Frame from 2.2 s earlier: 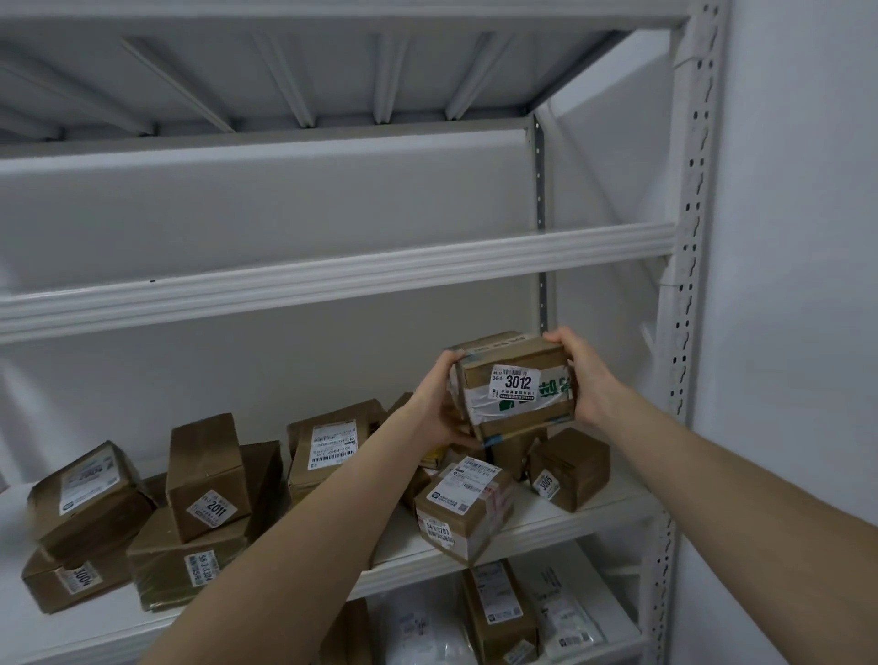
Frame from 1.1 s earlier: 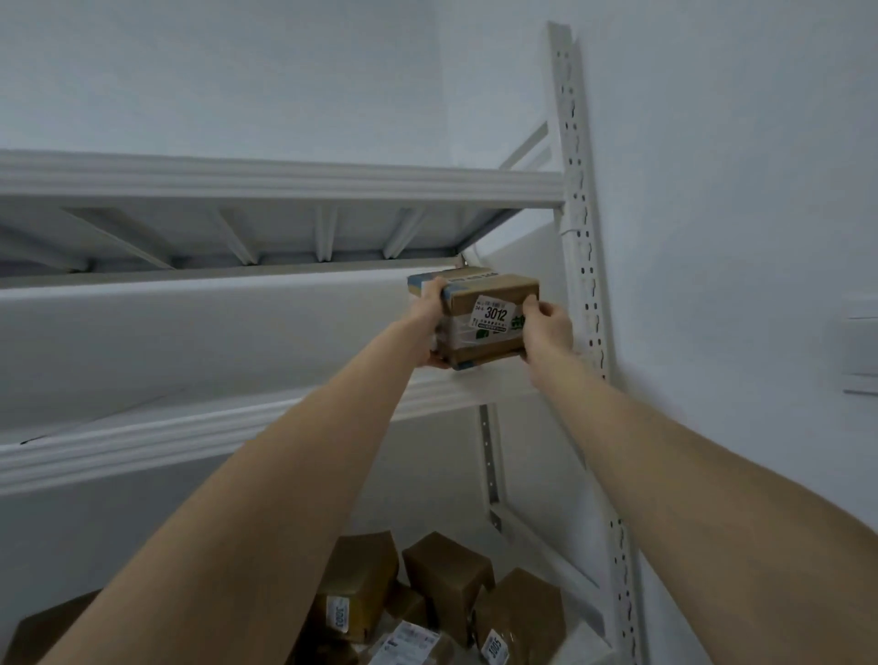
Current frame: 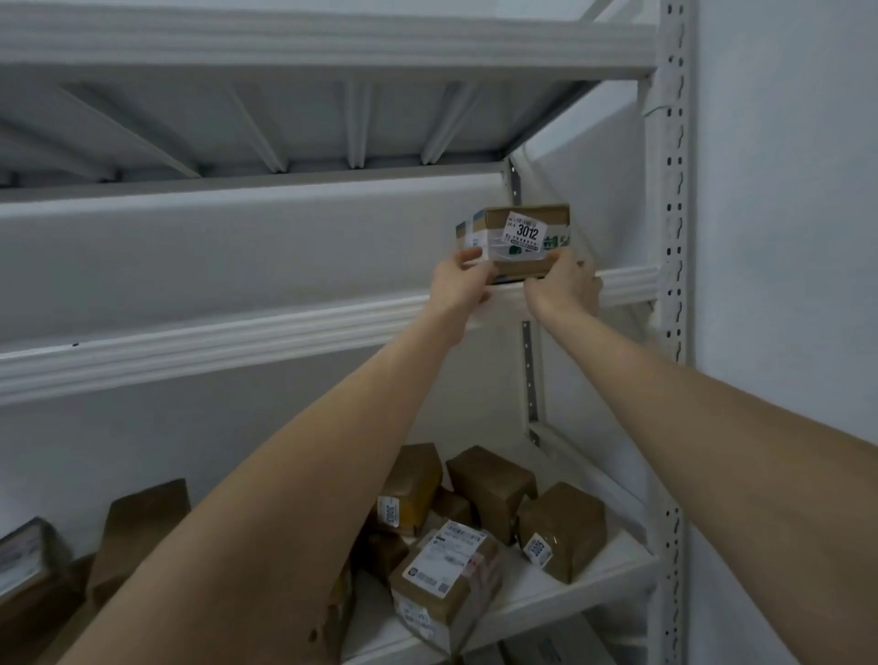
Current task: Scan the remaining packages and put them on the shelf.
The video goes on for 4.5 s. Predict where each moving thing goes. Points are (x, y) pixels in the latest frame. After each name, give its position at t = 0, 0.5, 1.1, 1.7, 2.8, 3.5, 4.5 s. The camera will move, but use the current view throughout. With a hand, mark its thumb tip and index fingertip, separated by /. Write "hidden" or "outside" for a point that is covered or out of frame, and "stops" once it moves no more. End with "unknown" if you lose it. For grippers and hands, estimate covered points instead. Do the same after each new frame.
long cardboard box with yellow tape, label 3003: (407, 487) (407, 487) (407, 487) (403, 480) (432, 454) (477, 381) (405, 251)
left hand: (491, 275)/(480, 259) (371, 421)/(365, 410) (361, 440)/(354, 448) (390, 441)/(379, 451) (411, 427)/(415, 469) (478, 386)/(448, 398) (387, 214)/(383, 239)
right hand: (536, 277)/(554, 257) (443, 406)/(456, 390) (387, 472)/(424, 484) (394, 457)/(416, 479) (454, 398)/(480, 421) (471, 326)/(483, 369) (413, 246)/(412, 231)

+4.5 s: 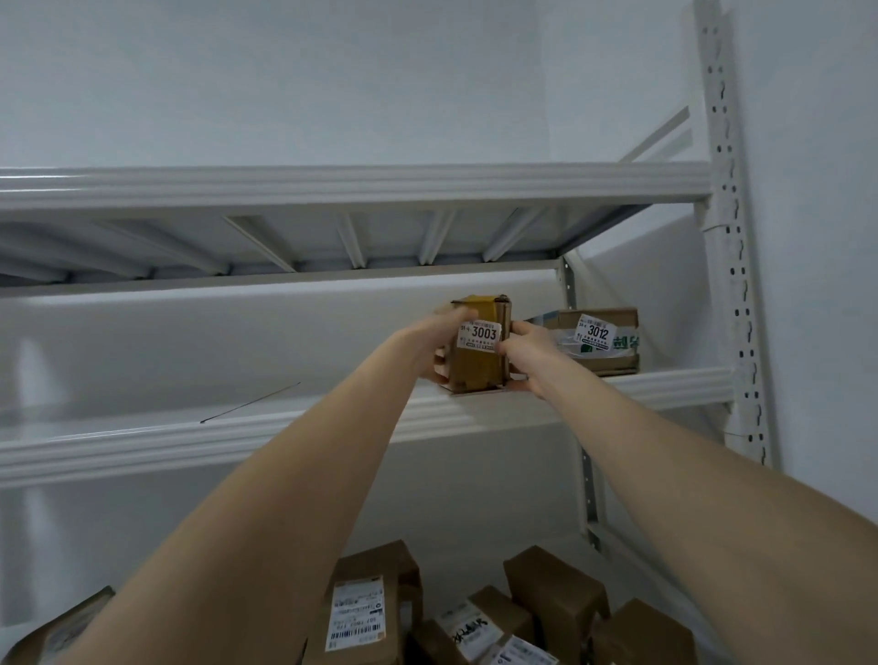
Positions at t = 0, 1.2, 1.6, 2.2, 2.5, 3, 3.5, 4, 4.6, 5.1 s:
flat cardboard box with yellow tape, label 3002: (357, 620) (357, 620) (357, 620) (350, 657) (356, 652) (357, 649) (365, 635) (375, 598) (356, 565) (357, 549)
left hand: (477, 316)/(469, 336) (459, 362)/(458, 358) (424, 440)/(435, 463) (333, 595)/(329, 599) (339, 621)/(334, 623) (339, 643)/(338, 650) (349, 632)/(329, 598) (351, 567)/(352, 597) (324, 530)/(329, 568) (299, 590)/(344, 551)
right hand: (497, 343)/(494, 328) (500, 366)/(516, 336) (451, 459)/(463, 444) (362, 598)/(397, 581) (362, 611)/(411, 621) (363, 621)/(407, 641) (375, 626)/(384, 657) (384, 575)/(393, 610) (367, 524)/(388, 568) (390, 570)/(381, 561)

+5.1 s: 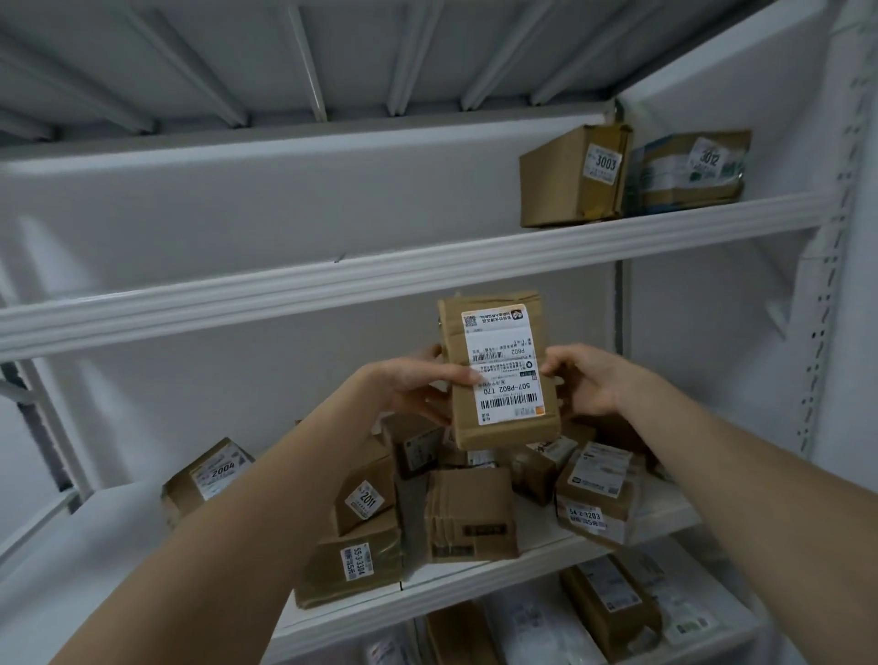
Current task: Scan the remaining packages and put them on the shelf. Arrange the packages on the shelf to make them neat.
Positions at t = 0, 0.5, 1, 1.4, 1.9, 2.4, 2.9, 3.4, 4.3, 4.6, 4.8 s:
flat cardboard box with yellow tape, label 3002: (499, 369) (551, 277) (483, 159) (462, 208) (466, 204) stops
long brown cardboard box, label 2011: (364, 487) (364, 487) (364, 487) (364, 487) (364, 487) (364, 487) (336, 465) (342, 454) (392, 424) (405, 431) (414, 419)
left hand: (489, 390)/(482, 374) (531, 277)/(511, 277) (448, 93)/(448, 165) (439, 176)/(435, 187) (429, 192)/(437, 190) (389, 305)/(403, 328) (341, 438)/(328, 454) (345, 433)/(342, 449) (385, 415)/(379, 431) (393, 437)/(389, 422) (395, 428)/(393, 401)
right hand: (541, 379)/(538, 371) (601, 287)/(586, 279) (517, 121)/(520, 142) (492, 163)/(497, 170) (495, 180)/(530, 164) (430, 327)/(441, 322) (356, 433)/(390, 443) (359, 424)/(380, 448) (410, 435)/(410, 442) (416, 455)/(417, 445) (427, 455)/(426, 433)

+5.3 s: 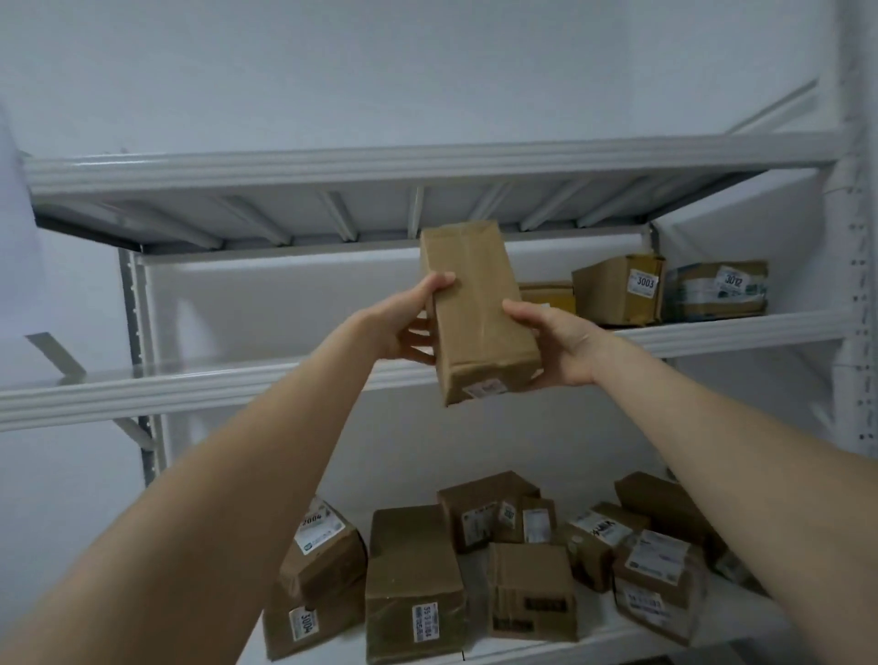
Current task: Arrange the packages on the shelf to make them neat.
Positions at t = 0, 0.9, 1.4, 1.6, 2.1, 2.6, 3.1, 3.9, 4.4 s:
long brown cardboard box, label 2011: (479, 311) (442, 316) (450, 318) (452, 317) (445, 313) stops
brown cardboard box with black print, label 2012: (532, 591) (532, 591) (532, 591) (532, 591) (532, 591) (532, 591) (531, 588) (545, 531) (518, 513)
left hand: (461, 278)/(451, 313) (430, 284)/(428, 306) (413, 314)/(428, 313) (413, 314)/(425, 314) (410, 309)/(392, 300) (451, 414)/(450, 398) (504, 541)/(495, 548) (475, 502)/(484, 508) (484, 453)/(484, 492)
right hand: (494, 312)/(494, 325) (450, 289)/(459, 306) (470, 315)/(472, 299) (465, 315)/(474, 299) (459, 312)/(482, 296) (465, 419)/(473, 408) (536, 548)/(560, 556) (565, 503)/(568, 529) (541, 463)/(542, 485)

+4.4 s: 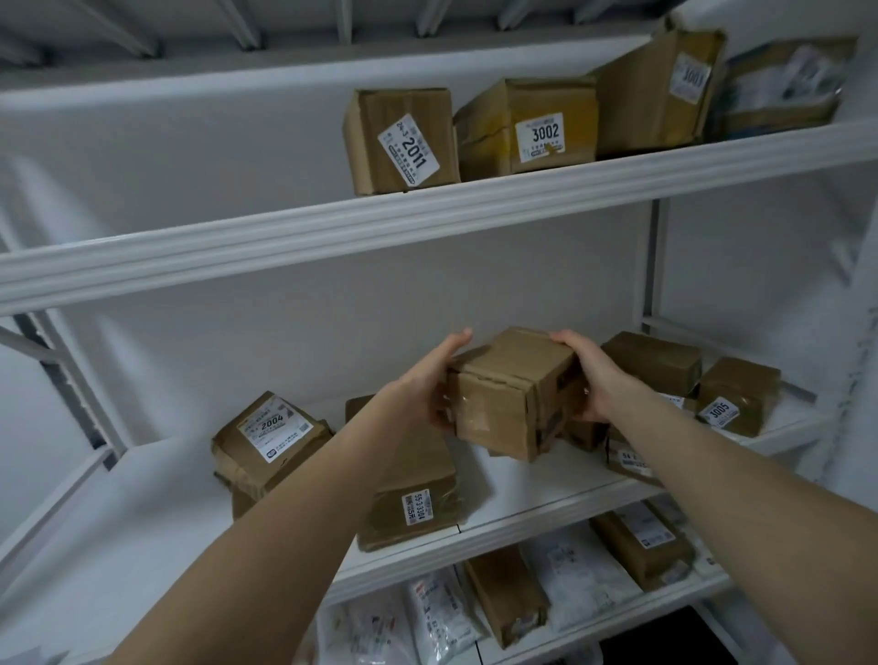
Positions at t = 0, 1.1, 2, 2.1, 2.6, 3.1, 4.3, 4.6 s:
brown cardboard box with black print, label 2012: (514, 392) (496, 354) (485, 359) (480, 359) (474, 370) (449, 374) (362, 155) (243, 100)
left hand: (477, 331)/(475, 374) (465, 314)/(424, 282) (440, 335)/(444, 350) (436, 332)/(440, 348) (423, 316)/(410, 340) (431, 327)/(434, 365) (285, 123)/(318, 153) (180, 42)/(186, 76)
right hand: (546, 336)/(545, 361) (530, 326)/(530, 348) (523, 299)/(516, 334) (512, 306)/(512, 335) (504, 329)/(493, 369) (462, 322)/(491, 367) (451, 120)/(455, 167) (281, 3)/(295, 58)

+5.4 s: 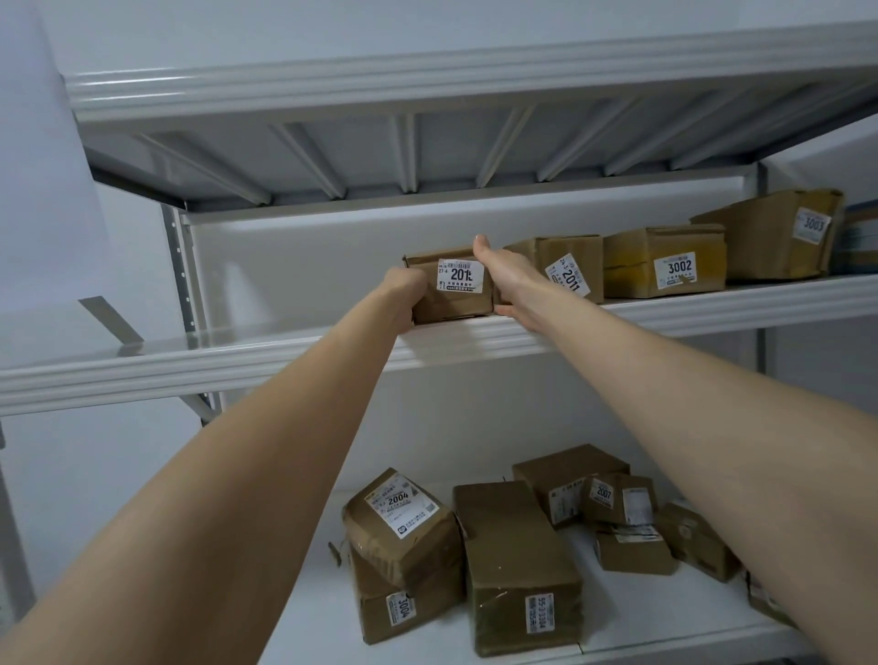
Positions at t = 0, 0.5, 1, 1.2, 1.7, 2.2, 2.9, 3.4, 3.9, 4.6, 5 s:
small flat cardboard box, label 3004: (634, 548) (634, 548) (634, 548) (634, 548) (636, 547) (622, 549) (634, 508) (648, 504) (641, 480) (545, 316) (386, 244)
left hand: (419, 290)/(433, 285) (543, 302)/(541, 298) (639, 462)/(634, 458) (634, 495)/(622, 499) (620, 534)/(609, 530) (611, 530)/(604, 531) (622, 477)/(618, 484) (651, 504)/(637, 481) (639, 491)/(628, 446) (549, 324)/(539, 292) (374, 206)/(376, 212)
right hand: (475, 237)/(491, 255) (572, 298)/(573, 290) (658, 452)/(659, 439) (674, 491)/(672, 490) (650, 530)/(676, 533) (653, 533)/(651, 547) (639, 519)/(639, 518) (662, 541)/(656, 497) (682, 511)/(665, 461) (562, 274)/(549, 303) (390, 218)/(407, 227)

